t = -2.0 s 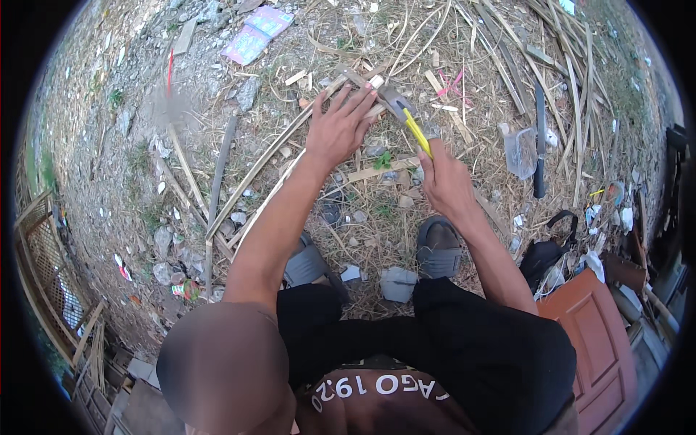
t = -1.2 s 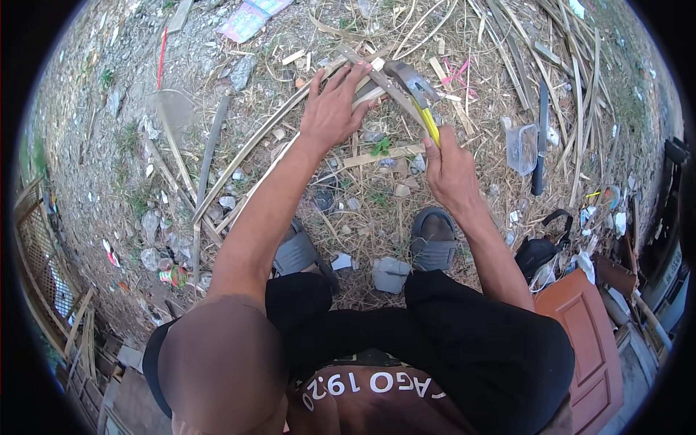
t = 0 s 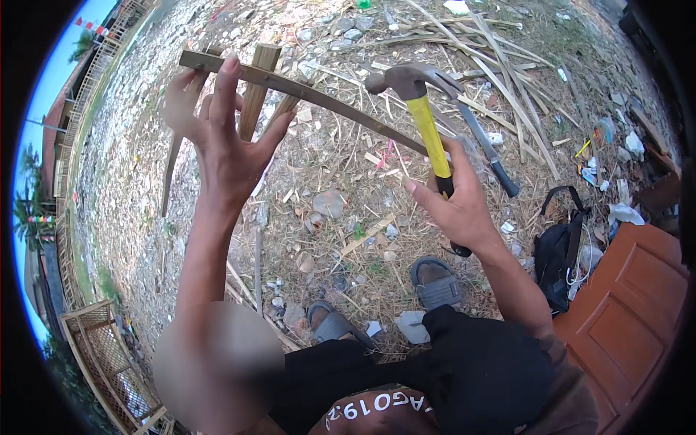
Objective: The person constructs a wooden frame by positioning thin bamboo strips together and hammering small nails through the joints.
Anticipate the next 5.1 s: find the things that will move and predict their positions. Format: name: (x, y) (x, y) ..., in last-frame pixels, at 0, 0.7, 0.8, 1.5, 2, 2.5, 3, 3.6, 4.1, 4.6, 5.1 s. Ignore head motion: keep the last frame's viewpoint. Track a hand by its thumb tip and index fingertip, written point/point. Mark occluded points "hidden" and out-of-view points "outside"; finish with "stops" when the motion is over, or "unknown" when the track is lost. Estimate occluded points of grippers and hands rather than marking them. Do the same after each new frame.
claw hammer with yellow and black handle: (434, 147) (386, 201) (386, 201) (372, 169) (338, 200) (337, 199) (343, 202) (342, 211) (347, 206) (348, 208) (345, 220)
nailed bamboo strip frame: (294, 90) (268, 223) (262, 227) (332, 237) (356, 249) (360, 256) (359, 258) (361, 262) (362, 259) (357, 264) (353, 270)
left hand: (282, 112)/(227, 48) (181, 259)/(180, 206) (177, 269)/(195, 206) (302, 276)/(291, 253) (333, 280)/(322, 255) (338, 288)/(329, 263) (333, 286)/(321, 259) (324, 265)/(308, 246) (337, 256)/(326, 239) (344, 264)/(329, 246) (340, 260)/(326, 247)
right hand: (409, 185)/(427, 147) (355, 210)/(353, 197) (353, 213)/(347, 202) (371, 186)/(358, 177) (334, 226)/(342, 213) (330, 228)/(333, 208) (331, 230)/(343, 213) (330, 238)/(342, 223) (334, 232)/(343, 217) (338, 235)/(343, 222) (340, 241)/(338, 225)

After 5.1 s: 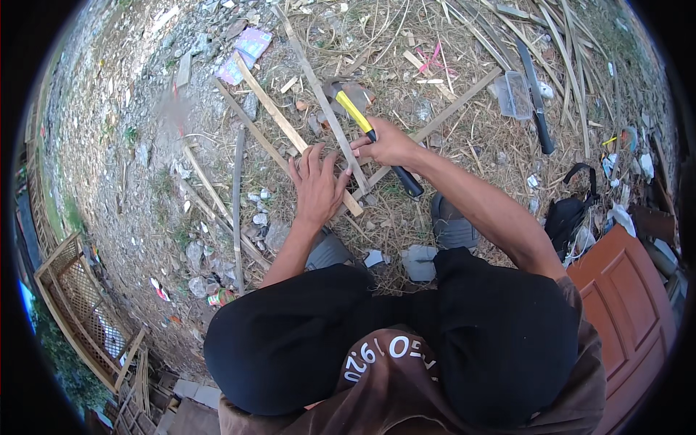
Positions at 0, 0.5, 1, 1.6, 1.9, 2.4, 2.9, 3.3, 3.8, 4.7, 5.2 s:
claw hammer with yellow and black handle: (363, 124) (400, 130) (391, 132) (382, 50) (376, 48) (427, 125) (416, 127) (421, 127) (423, 127) (400, 141) (434, 122)
nailed bamboo strip frame: (363, 187) (358, 190) (356, 183) (374, 118) (370, 112) (373, 107) (371, 107) (372, 109) (375, 108) (368, 108) hidden
left hand: (349, 173)/(333, 154) (346, 177)/(349, 158) (336, 168)/(345, 155) (337, 130)/(334, 107) (336, 165)/(322, 155) (361, 160)/(355, 159) (362, 133)/(342, 82) stops
right hand: (353, 148)/(352, 128) (395, 154)/(399, 137) (404, 148)/(400, 131) (404, 61)/(390, 53) (393, 59)/(383, 47) (422, 139)/(423, 149) (416, 141)/(418, 151) (419, 138)/(422, 146) (420, 140)/(422, 150) (407, 148)/(413, 158) (429, 128)/(426, 147)

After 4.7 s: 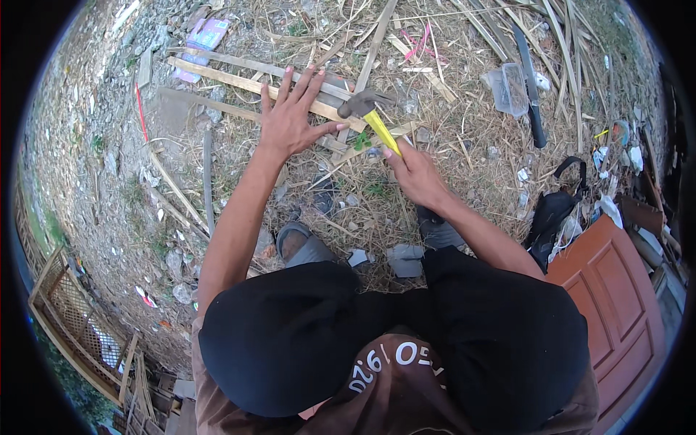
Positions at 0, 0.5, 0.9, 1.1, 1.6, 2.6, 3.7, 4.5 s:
claw hammer with yellow and black handle: (385, 136) (423, 115) (399, 128) (423, 121) (402, 126) (426, 134) (417, 108) (421, 127)
right hand: (393, 145)/(399, 153) (418, 123)/(414, 142) (404, 137)/(406, 150) (409, 136)/(409, 147) (403, 140)/(415, 144) (417, 144)/(428, 140) (413, 119)/(427, 123) (416, 138)/(423, 147)

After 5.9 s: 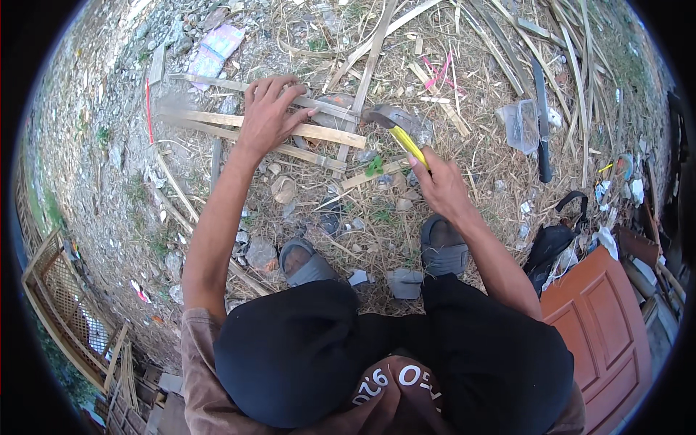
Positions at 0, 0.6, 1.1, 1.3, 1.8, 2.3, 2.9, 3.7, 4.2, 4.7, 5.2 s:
claw hammer with yellow and black handle: (410, 147) (419, 149) (409, 158) (405, 158) (424, 157) (405, 145) (400, 151) (397, 143) (428, 136) (428, 142) (404, 155)
left hand: (309, 109)/(304, 92) (321, 109)/(326, 86) unknown
right hand: (411, 160)/(421, 165) (408, 163)/(420, 161) (413, 162)/(419, 155) (409, 165)/(418, 159) (415, 161)/(424, 153) (409, 152)/(422, 155) (405, 156)/(420, 162) (402, 158)/(412, 157) (414, 149)/(423, 154) (423, 150)/(417, 172) (395, 162)/(383, 183)

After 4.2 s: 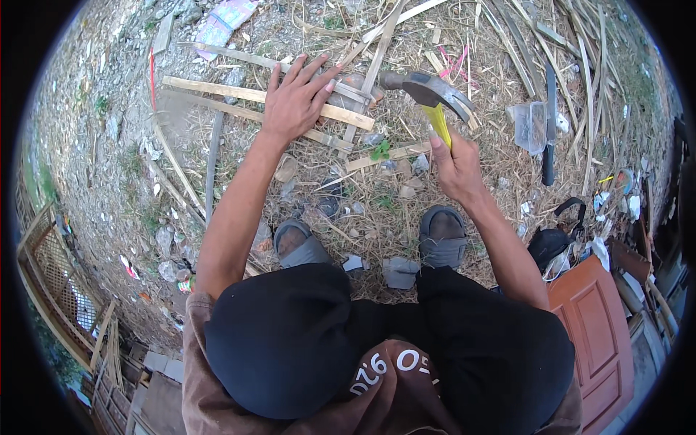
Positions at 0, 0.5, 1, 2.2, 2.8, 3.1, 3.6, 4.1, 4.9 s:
claw hammer with yellow and black handle: (439, 126) (439, 132) (413, 143) (419, 147) (375, 142) (375, 144) (440, 149) (456, 157) (503, 164)
nailed bamboo strip frame: (362, 98) (361, 99) (360, 99) hidden (338, 100) (338, 99) (341, 100) (345, 79) (454, 156)
left hand: (330, 86)/(339, 66) (329, 88)/(337, 65) (321, 83)/(317, 50) unknown
right hand: (424, 138)/(432, 144) (433, 140)/(425, 161) (403, 149)/(389, 169) (410, 147)/(393, 165) (373, 147)/(367, 169) (379, 148)/(370, 169) (435, 149)/(424, 167) (437, 158)/(436, 171) (462, 184)/(483, 170)

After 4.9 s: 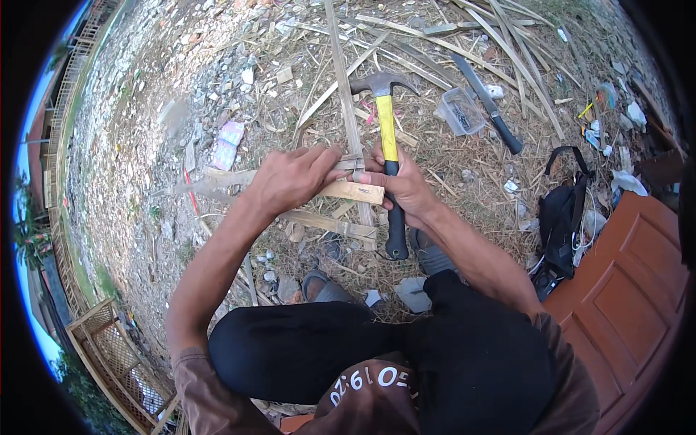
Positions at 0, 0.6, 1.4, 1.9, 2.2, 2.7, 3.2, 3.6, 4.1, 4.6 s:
claw hammer with yellow and black handle: (389, 149) (386, 151) (389, 155) (390, 159) (390, 160) (387, 162) (385, 173) (372, 180) stops
nailed bamboo strip frame: (355, 164) (351, 168) (360, 171) (362, 173) (362, 174) (360, 178) (356, 193) (347, 199) (346, 205) (343, 204)
left hand: (337, 174)/(332, 156) (335, 177)/(334, 161) (334, 182)/(335, 168) (338, 185)/(335, 170) (334, 188)/(331, 172) (336, 192)/(331, 182) (326, 197)/(330, 182) (318, 198)/(317, 185) (309, 191)/(305, 182) (298, 184)/(295, 180)
right hand: (357, 177)/(384, 162) (354, 181)/(377, 165) (359, 184)/(377, 168) (362, 185)/(379, 171) (364, 185)/(383, 171) (363, 188)/(378, 175) (366, 202)/(377, 185) (354, 212)/(367, 194) (353, 217)/(364, 197) (349, 214)/(365, 198)

